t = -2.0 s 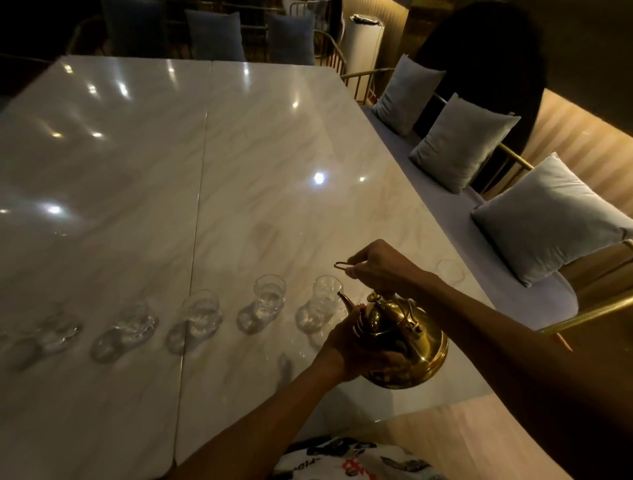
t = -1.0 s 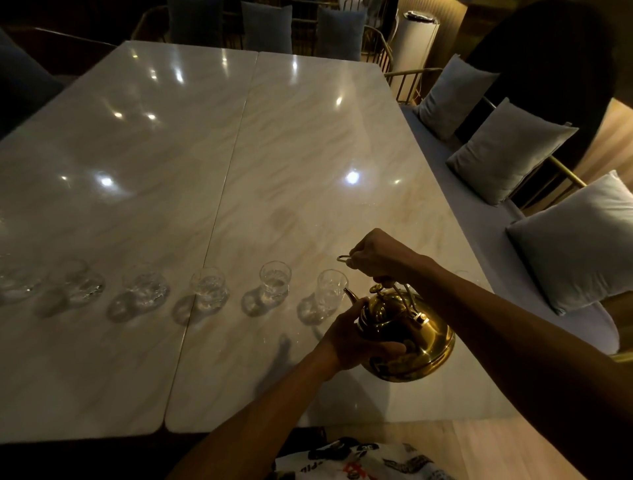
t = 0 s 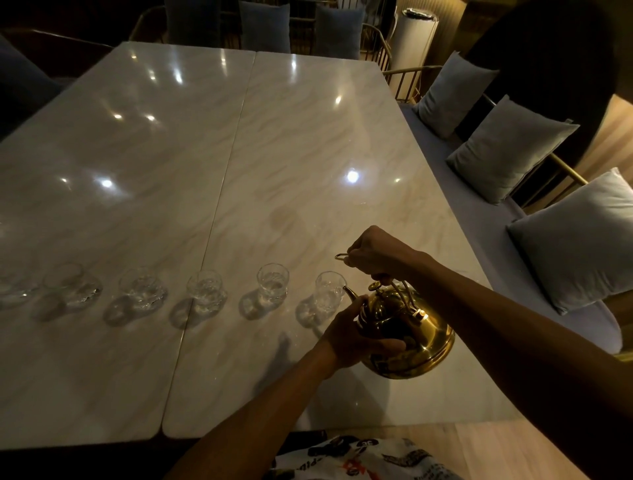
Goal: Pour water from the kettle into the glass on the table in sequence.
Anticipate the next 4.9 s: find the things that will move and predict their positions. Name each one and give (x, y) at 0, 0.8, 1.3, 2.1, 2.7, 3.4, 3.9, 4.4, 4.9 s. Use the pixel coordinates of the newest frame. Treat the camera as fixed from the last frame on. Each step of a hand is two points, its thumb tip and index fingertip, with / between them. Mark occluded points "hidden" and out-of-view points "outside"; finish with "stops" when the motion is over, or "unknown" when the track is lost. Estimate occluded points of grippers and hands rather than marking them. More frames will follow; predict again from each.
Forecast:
gold metal kettle: (405, 330) (406, 331) (411, 332) (390, 352) (442, 368) (496, 337) (495, 327) stops
left hand: (385, 342)/(381, 306) (396, 345)/(384, 305) (399, 347)/(384, 308) (392, 365)/(377, 313) (424, 368)/(425, 326) (502, 358)/(479, 311) (498, 343)/(464, 304) (480, 341)/(459, 306) (483, 336)/(456, 301)
right hand: (347, 259)/(354, 267) (348, 261)/(355, 269) (353, 262)/(360, 269) (366, 268)/(370, 255) (434, 270)/(437, 259) (446, 259)/(442, 252) (437, 262)/(434, 267) stops

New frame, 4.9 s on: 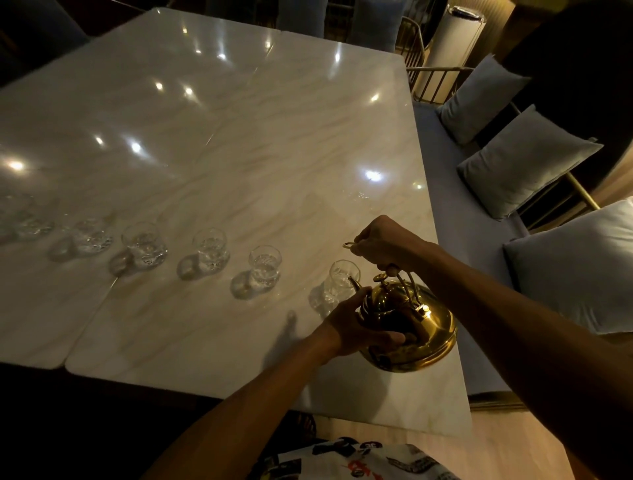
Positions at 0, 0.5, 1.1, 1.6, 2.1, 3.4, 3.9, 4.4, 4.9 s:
gold metal kettle: (405, 324) (409, 321) (409, 320) (410, 319) (411, 323) (473, 350) (484, 343) (485, 334) (490, 337)
left hand: (393, 333)/(383, 295) (396, 330)/(383, 291) (398, 330)/(386, 292) (393, 329)/(386, 293) (395, 334)/(389, 297) (477, 369)/(459, 319) (481, 359)/(462, 317) (485, 349)/(468, 308) (497, 343)/(473, 308)
right hand: (356, 249)/(358, 257) (355, 246)/(360, 255) (353, 246)/(360, 254) (353, 245)/(360, 253) (357, 247)/(364, 254) (443, 258)/(443, 254) (437, 255)/(436, 258) stops

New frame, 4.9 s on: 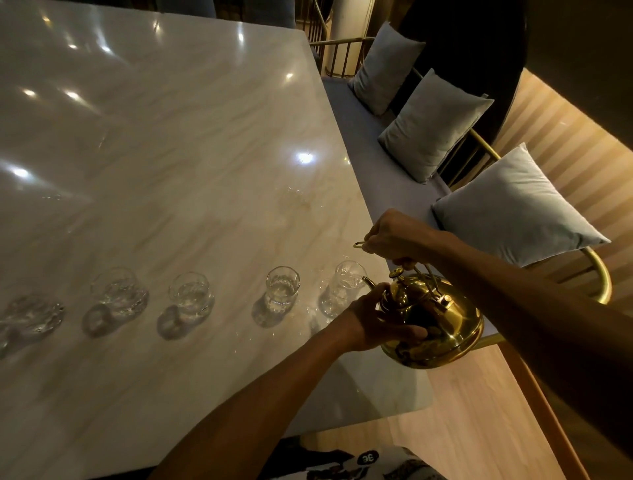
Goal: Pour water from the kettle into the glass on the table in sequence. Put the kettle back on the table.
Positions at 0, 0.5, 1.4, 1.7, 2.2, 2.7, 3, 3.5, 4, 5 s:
gold metal kettle: (429, 319) (433, 320) (436, 319) (438, 320) (436, 320) (413, 335) (389, 305) (122, 269) outside outside
left hand: (435, 328)/(410, 290) (425, 333)/(408, 294) (420, 328)/(409, 291) (424, 327)/(412, 290) (420, 333)/(409, 296) (399, 346)/(393, 301) (377, 318)/(368, 256) (126, 302)/(100, 216) outside outside
right hand: (363, 244)/(368, 251) (362, 245)/(371, 253) (361, 245)/(372, 254) (363, 245)/(372, 255) (363, 244)/(372, 254) (377, 250)/(375, 249) (346, 213)/(347, 220) outside unknown

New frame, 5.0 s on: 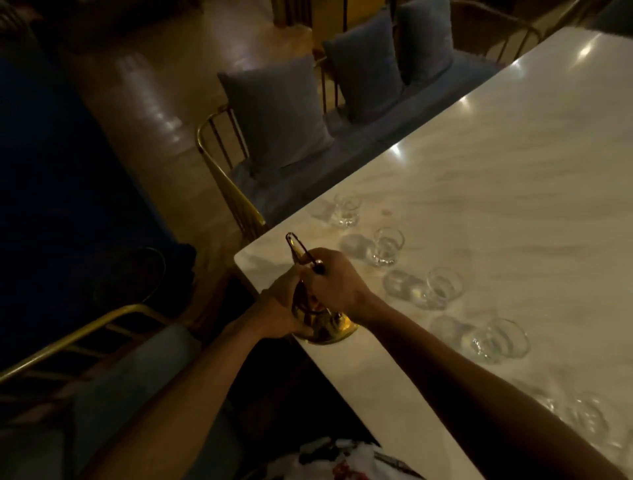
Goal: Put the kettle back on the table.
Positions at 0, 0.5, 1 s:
gold metal kettle: (321, 308) (290, 269) (268, 237)
left hand: (317, 335)/(309, 270) (279, 275)/(292, 244) unknown
right hand: (301, 262)/(297, 262) (275, 227)/(278, 225) (267, 213)/(273, 213)

